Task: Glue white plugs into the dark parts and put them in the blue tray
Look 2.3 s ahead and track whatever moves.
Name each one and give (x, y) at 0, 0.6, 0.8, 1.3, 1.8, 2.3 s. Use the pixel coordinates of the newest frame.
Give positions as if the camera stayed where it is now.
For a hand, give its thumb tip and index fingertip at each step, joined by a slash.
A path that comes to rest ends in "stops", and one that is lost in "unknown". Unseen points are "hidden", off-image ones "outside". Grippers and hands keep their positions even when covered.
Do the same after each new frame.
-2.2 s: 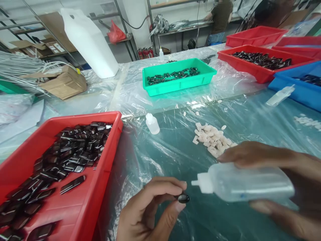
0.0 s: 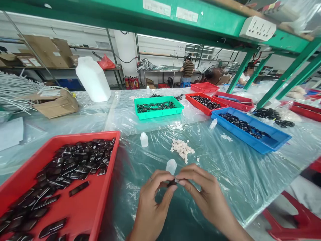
dark glossy plastic part: (171, 183) (175, 181) (173, 181) (176, 185) (180, 188) (179, 190)
right hand: (181, 182)/(173, 179) (200, 188)/(194, 188) (204, 189)/(197, 190) (203, 189)/(199, 190) (203, 191)/(196, 188) (203, 190)/(196, 187)

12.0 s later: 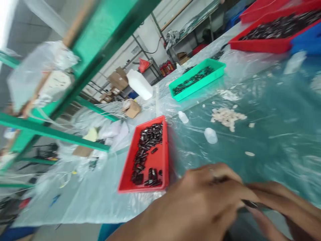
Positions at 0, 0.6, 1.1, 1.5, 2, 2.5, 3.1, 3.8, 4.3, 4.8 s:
dark glossy plastic part: hidden (220, 183) (196, 162) (189, 161) (185, 156) (188, 158) (185, 162) hidden hidden (192, 163)
dark glossy plastic part: hidden (246, 174) (219, 159) (207, 157) stops
small white plug: hidden hidden hidden hidden hidden (191, 156) (184, 159) hidden hidden hidden
left hand: (241, 197)/(241, 195) (224, 185)/(222, 182) (196, 163)/(195, 163) (189, 162)/(188, 161) (184, 158)/(184, 156) (187, 159)/(187, 157) (187, 162)/(188, 163) unknown

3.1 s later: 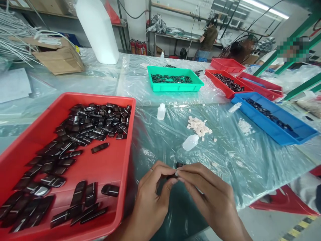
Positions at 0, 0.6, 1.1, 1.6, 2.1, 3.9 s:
dark glossy plastic part: (171, 177) hidden hidden (181, 178) (176, 180) hidden
small white plug: hidden hidden hidden (193, 177) (186, 177) hidden
right hand: (185, 184)/(175, 172) (236, 138)/(236, 135) (254, 130)/(255, 128) (201, 178)/(193, 174) (193, 183)/(187, 180) (245, 152)/(238, 151)

